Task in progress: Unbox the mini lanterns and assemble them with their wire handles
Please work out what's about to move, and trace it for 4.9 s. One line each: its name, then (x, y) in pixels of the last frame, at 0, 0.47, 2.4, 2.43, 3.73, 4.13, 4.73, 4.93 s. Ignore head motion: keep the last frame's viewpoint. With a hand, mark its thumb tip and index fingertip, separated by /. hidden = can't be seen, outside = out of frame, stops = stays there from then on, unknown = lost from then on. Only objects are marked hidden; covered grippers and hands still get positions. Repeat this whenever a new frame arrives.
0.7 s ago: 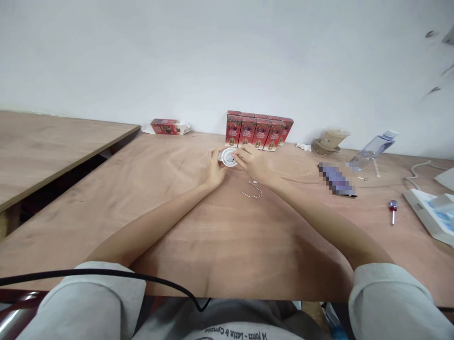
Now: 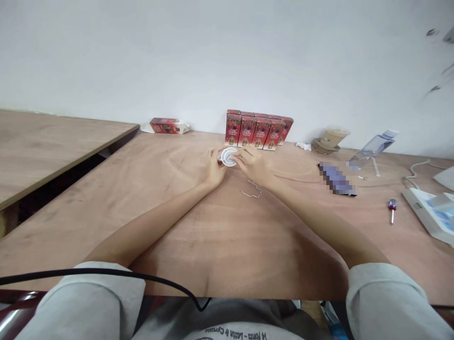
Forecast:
white mini lantern: (228, 157) (228, 157) (221, 144) (221, 144) (236, 137) (227, 134) (211, 157) (216, 157)
left hand: (232, 162)/(228, 150) (231, 163)/(229, 150) (230, 147)/(222, 142) (230, 147)/(222, 141) (245, 166)/(234, 150) (373, 233)/(360, 236) (384, 250)/(364, 249) (386, 251)/(366, 259)
right hand: (232, 158)/(232, 159) (230, 154)/(233, 158) (62, 280)/(114, 270) (62, 280)/(114, 270) (235, 144)/(234, 127) (230, 141)/(225, 128) (211, 163)/(207, 149) (216, 163)/(212, 149)

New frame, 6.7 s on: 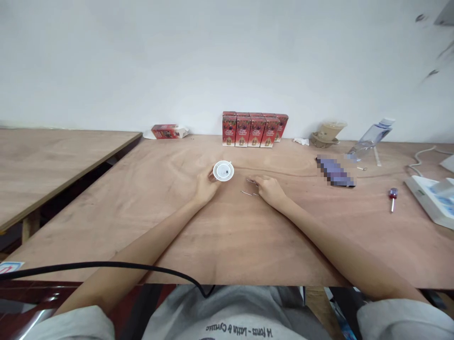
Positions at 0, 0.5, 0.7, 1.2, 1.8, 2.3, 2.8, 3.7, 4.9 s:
white mini lantern: (223, 172) (229, 173) (230, 175) (234, 179) (236, 182) (235, 178) (238, 183) stops
left hand: (227, 177)/(223, 165) (229, 179)/(229, 166) (230, 180)/(231, 168) (234, 183)/(236, 172) (233, 186)/(237, 175) stops
right hand: (264, 186)/(248, 179) (252, 183)/(251, 185) (256, 181)/(252, 182) (251, 186)/(244, 183) (248, 187)/(246, 189) (252, 188)/(242, 183) (245, 191)/(242, 193) (245, 191)/(239, 190) (247, 190)/(243, 191)

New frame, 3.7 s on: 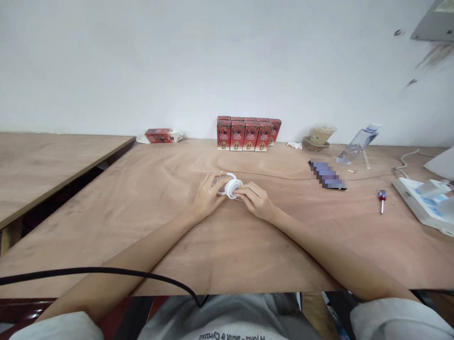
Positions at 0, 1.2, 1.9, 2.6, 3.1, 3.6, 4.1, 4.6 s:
white mini lantern: (231, 187) (232, 187) (231, 187) (219, 177) (216, 173) (221, 177) (223, 180) (225, 180)
wire handle: (242, 198) (242, 198) (242, 198) (242, 198) (239, 190) (244, 185) stops
left hand: (230, 192)/(232, 180) (230, 191)/(232, 180) (231, 192)/(235, 182) (221, 183)/(217, 169) (222, 180)/(214, 170) (218, 176)/(213, 172) (219, 178)/(218, 174) (219, 178)/(219, 174)
right hand: (240, 195)/(234, 195) (242, 195)/(237, 196) (238, 194)/(243, 182) (244, 200)/(236, 190) (241, 192)/(241, 196) (251, 176)/(248, 183) stops

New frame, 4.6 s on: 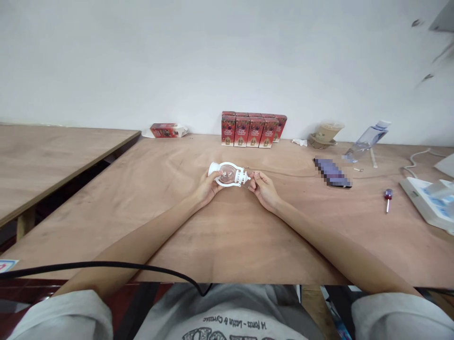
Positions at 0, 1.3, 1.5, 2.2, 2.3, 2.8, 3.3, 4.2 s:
wire handle: (248, 179) (247, 182) (247, 183) (249, 181) (248, 182) (248, 182) (249, 182) (257, 173)
right hand: (255, 172)/(251, 179) (251, 174)/(249, 181) (251, 174)/(249, 182) (251, 173)/(250, 182) (252, 173)/(250, 181) (252, 172)/(253, 182) (252, 172)/(254, 182) (260, 166)/(259, 168)

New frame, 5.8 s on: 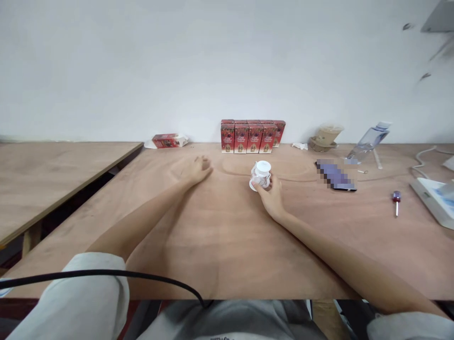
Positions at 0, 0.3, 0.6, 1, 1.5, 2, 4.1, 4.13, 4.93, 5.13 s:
red lantern box with open flaps: (167, 141) (167, 141) (167, 141) (165, 139) (163, 141) (197, 165) (236, 179) (237, 180) (231, 176) (231, 178)
left hand: (212, 169)/(207, 160) (197, 157)/(191, 149) (192, 147)/(190, 142) (186, 148)/(188, 140) (187, 147)/(188, 146) (196, 174)/(202, 176) unknown
right hand: (253, 183)/(262, 172) (255, 184)/(268, 171) (252, 193)/(262, 177) (249, 203)/(243, 202) (248, 203)/(243, 205) (245, 205)/(236, 200) (240, 208)/(229, 195) (240, 207)/(230, 194) (248, 197)/(242, 189) (249, 195)/(243, 193)

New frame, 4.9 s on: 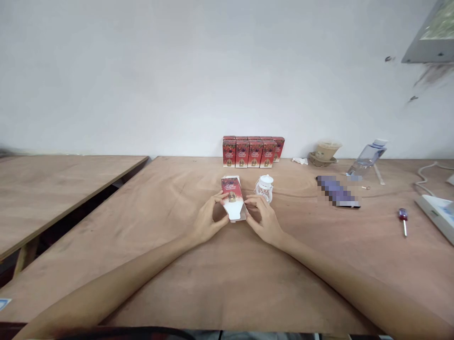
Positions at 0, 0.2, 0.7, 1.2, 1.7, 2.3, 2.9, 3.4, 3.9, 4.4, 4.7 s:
left hand: (228, 215)/(225, 207) (226, 216)/(226, 210) (222, 218)/(233, 212) (231, 223)/(236, 215) (227, 217)/(234, 214) (229, 217)/(234, 208) (229, 219)/(237, 208) (232, 221)/(238, 206) (233, 222)/(239, 206) (234, 223)/(239, 210) (235, 224)/(237, 214)
right hand: (250, 214)/(244, 205) (251, 212)/(245, 209) (257, 217)/(241, 208) (250, 210)/(248, 211) (246, 219)/(241, 205) (246, 217)/(238, 205) (245, 220)/(238, 210) stops

